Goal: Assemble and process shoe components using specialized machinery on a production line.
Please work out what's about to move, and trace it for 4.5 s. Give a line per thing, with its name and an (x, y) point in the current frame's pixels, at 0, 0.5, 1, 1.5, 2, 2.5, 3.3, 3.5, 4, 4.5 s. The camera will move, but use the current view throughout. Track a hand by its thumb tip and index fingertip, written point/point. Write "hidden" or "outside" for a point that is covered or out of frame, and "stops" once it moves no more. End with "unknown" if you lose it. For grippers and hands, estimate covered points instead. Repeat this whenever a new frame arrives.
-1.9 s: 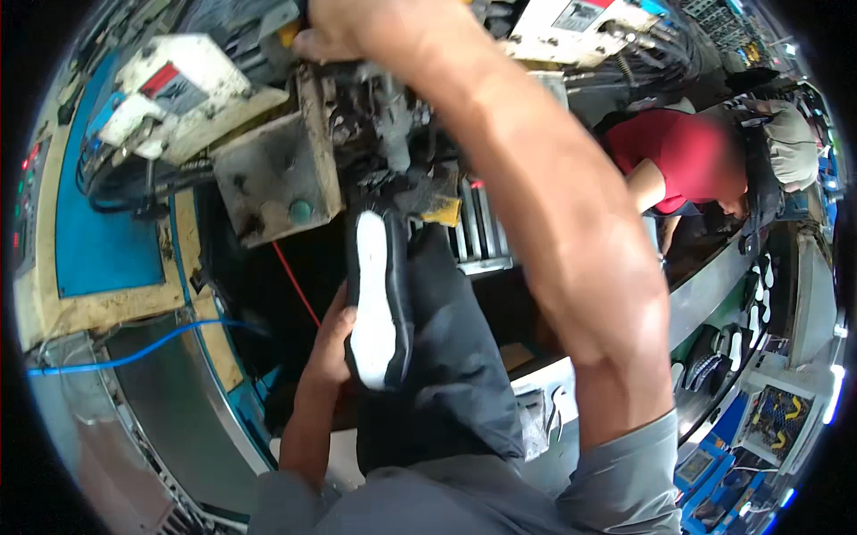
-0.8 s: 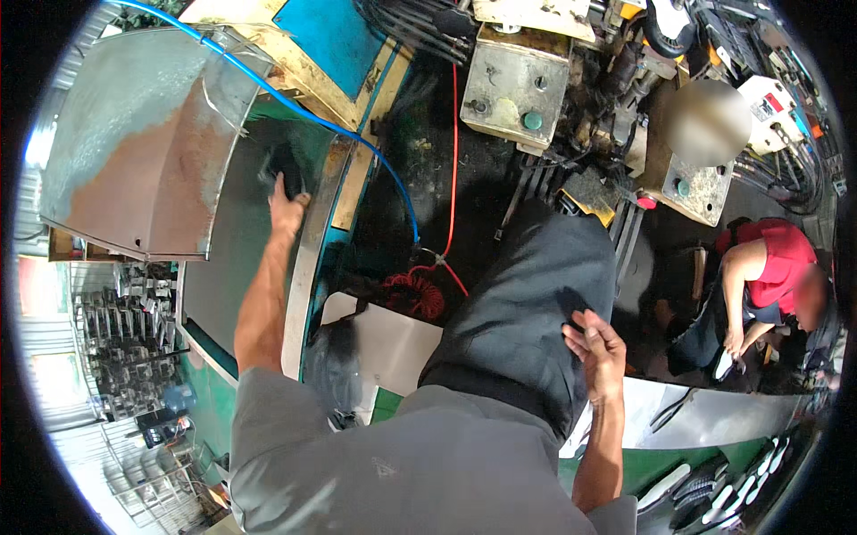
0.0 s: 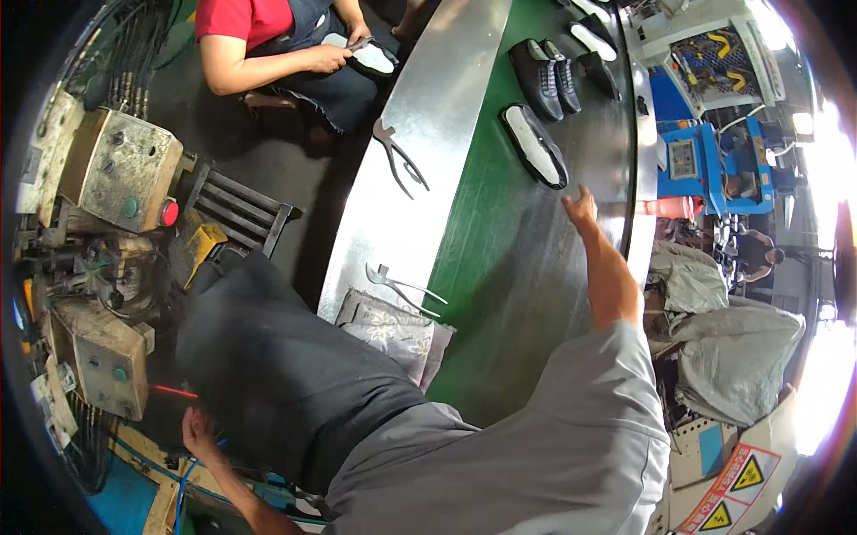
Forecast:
black shoe with white insole: (534, 146) (539, 160) (385, 268) (237, 410) (250, 420) (253, 419) (250, 393) (256, 391) (256, 392) (212, 387)
left hand: (196, 412)/(191, 401) (183, 380)/(184, 372) (369, 288)/(336, 241) (259, 409)/(248, 373) (203, 364)/(199, 351) (216, 370)/(211, 345) (269, 388)/(257, 351) (220, 341)/(207, 322) (218, 339)/(217, 327) (134, 348)/(128, 327)
right hand: (565, 198)/(582, 181) (524, 161)/(551, 150) (393, 266)/(403, 235) (276, 348)/(299, 354) (220, 358)/(215, 333) (237, 381)/(227, 324) (336, 400)/(280, 392) (338, 401)/(289, 397) (336, 396)/(296, 404) (319, 395)/(276, 378)

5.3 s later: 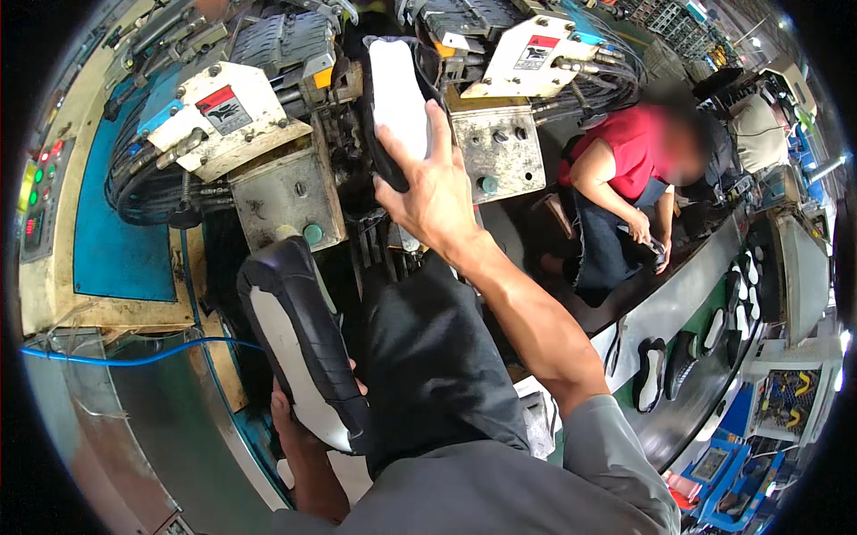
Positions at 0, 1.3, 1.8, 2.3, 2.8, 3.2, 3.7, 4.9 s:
black shoe with white insole: (305, 345) (374, 289) (383, 309) (455, 428) (310, 426) (150, 379) hidden (215, 441)
black shoe with white insole: (402, 110) (366, 48) hidden hidden hidden hidden hidden (544, 272)
black shoe with white insole: (649, 374) (649, 374) (649, 374) (649, 374) (649, 374) (649, 374) (649, 374) (493, 377)
left hand: (264, 392)/(316, 342) (350, 320)/(359, 289) (360, 334)/(358, 293) (417, 393)/(398, 344) (303, 412)/(289, 393) (213, 369)/(196, 360) (318, 355)/(315, 340) (493, 329)/(502, 317)
right hand: (386, 188)/(378, 129) (350, 84)/(351, 49) (400, 214)/(404, 181) (461, 385)/(447, 354) (492, 367)/(478, 353) (550, 373)/(542, 365) (622, 427)/(637, 427) (506, 411)/(525, 378)

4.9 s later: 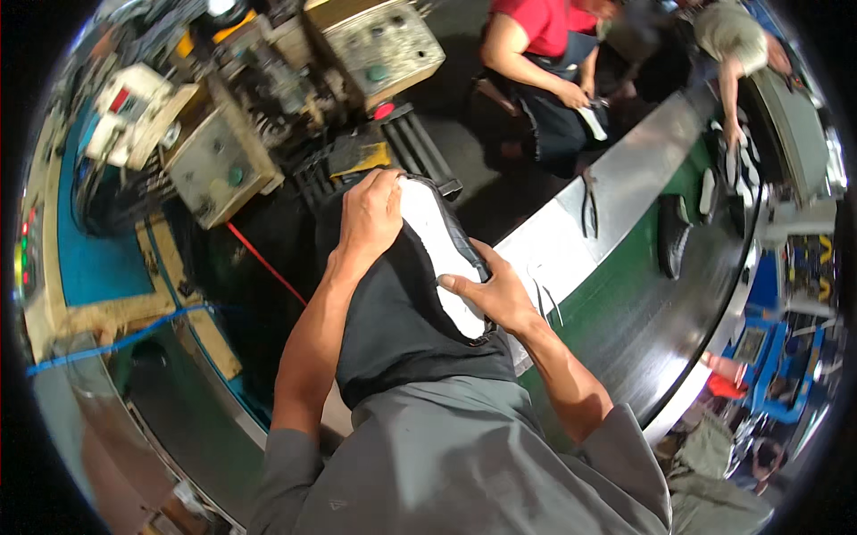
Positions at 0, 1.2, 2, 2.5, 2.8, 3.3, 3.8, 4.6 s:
black shoe with white insole: (225, 9) (225, 9) (169, 10) (169, 202) (211, 265) (246, 228) (257, 193) (249, 318)
black shoe with white insole: (442, 257) (431, 245) (441, 138) (274, 36) (260, 44) (233, 27) hidden hidden
left hand: (398, 188)/(404, 172) (381, 192)/(387, 178) (237, 43)/(252, 45) (174, 241)/(217, 202) (210, 292)/(251, 262) (239, 259)/(261, 228) (234, 204)/(264, 191) (256, 327)/(256, 318)
right hand: (448, 282)/(472, 245) (446, 317)/(423, 279) (423, 203)/(407, 149) (261, 81)/(246, 44) (252, 111)/(233, 66) (227, 87)/(213, 45) (217, 74)/(212, 40) (308, 289)/(308, 278)

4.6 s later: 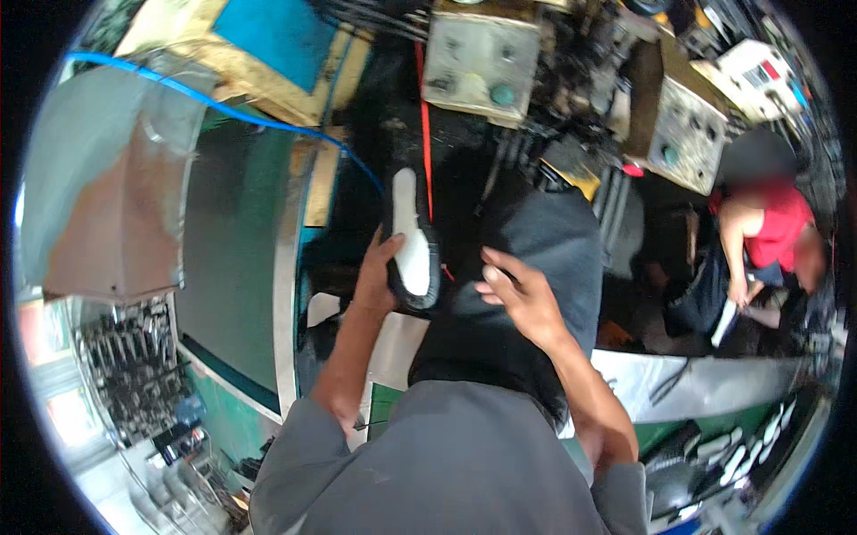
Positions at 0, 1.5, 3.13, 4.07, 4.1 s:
black shoe with white insole: hidden (679, 453) (599, 367) stops
left hand: (394, 236)/(392, 220) (501, 221)/(497, 203) (577, 301)/(586, 260) (600, 309)/(611, 280) (601, 308)/(613, 280)
right hand: (491, 271)/(488, 253) (661, 435)/(660, 448) (596, 354)/(589, 348) (578, 330)/(621, 297) (579, 329)/(621, 296)

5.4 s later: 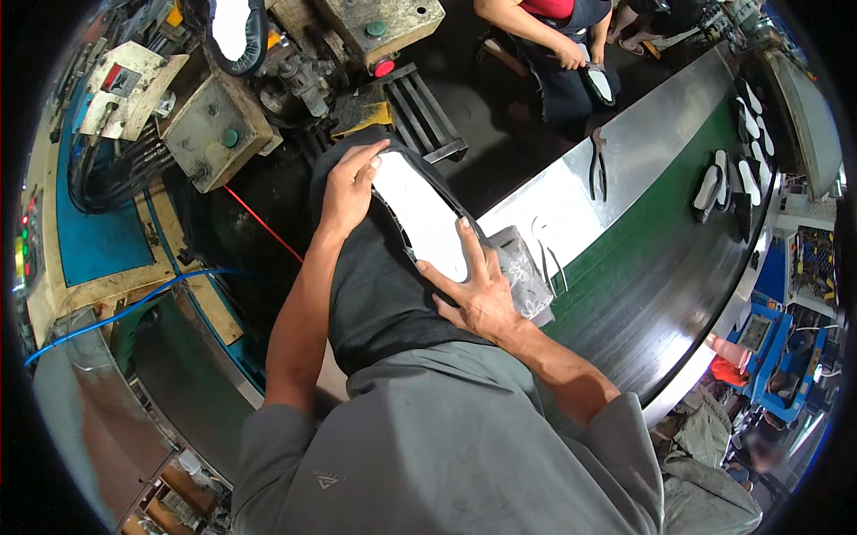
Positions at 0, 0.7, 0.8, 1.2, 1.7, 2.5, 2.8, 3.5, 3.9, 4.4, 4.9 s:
black shoe with white insole: (234, 31) (234, 31) (234, 31) (227, 16) (217, 213) (263, 189) (259, 155) (227, 115) (242, 183) (190, 334) hidden
black shoe with white insole: (419, 221) (414, 208) (420, 198) (346, 31) outside outside outside hidden hidden (205, 9) (205, 9)
left hand: (379, 159)/(386, 143) (381, 172)/(385, 153) (348, 151)/(356, 138) (220, 21)/(237, 22) (209, 251)/(242, 221) (256, 224)/(277, 211) (253, 196)/(276, 185) (258, 176)/(271, 154) (304, 226)/(289, 185) (207, 331)/(192, 336) (248, 251)/(251, 239)
right hand: (444, 301)/(422, 267) (450, 300)/(424, 266) (451, 296)/(432, 254) (395, 155)/(374, 92) (251, 56)/(235, 19) (215, 37)/(210, 2) (201, 14)/outside (291, 85)/(293, 96) (344, 184)/(344, 182) (448, 202)/(441, 201) (610, 262)/(606, 261)

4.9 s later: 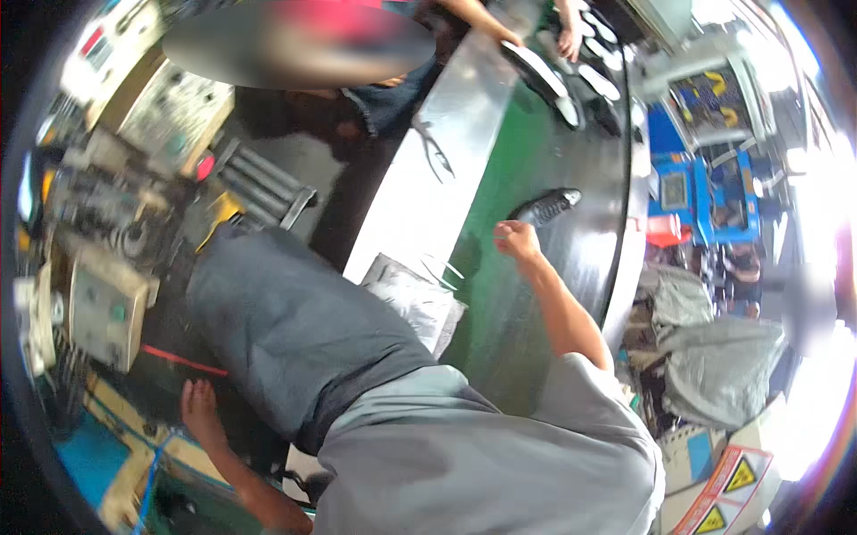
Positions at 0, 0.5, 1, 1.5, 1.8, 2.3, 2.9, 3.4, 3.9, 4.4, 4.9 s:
black shoe with white insole: (40, 226) (40, 226) (40, 226) (40, 226) (40, 226) (40, 226) (40, 226) (53, 265) (130, 407) (125, 379) (122, 348)
black shoe with white insole: (545, 209) (541, 217) (489, 238) (274, 376) (271, 371) (269, 343) (227, 302) hidden hidden hidden hidden
left hand: (193, 399)/(189, 386) (201, 383)/(196, 372) (295, 254)/(285, 222) (232, 287)/(232, 278) (228, 301)/(227, 290) (251, 280)/(243, 271) (132, 280)/(141, 269) (62, 301)/(63, 267) (162, 446)/(148, 404) unknown
right hand: (493, 225)/(490, 225) (549, 203)/(556, 219) (503, 224)/(469, 223) (319, 339)/(316, 301) (326, 347)/(319, 286) (360, 349)/(310, 346) (340, 329)/(297, 303) (133, 245)/(84, 225) (92, 248)/(63, 225) (85, 246)/(60, 224) (78, 246)/(58, 225)

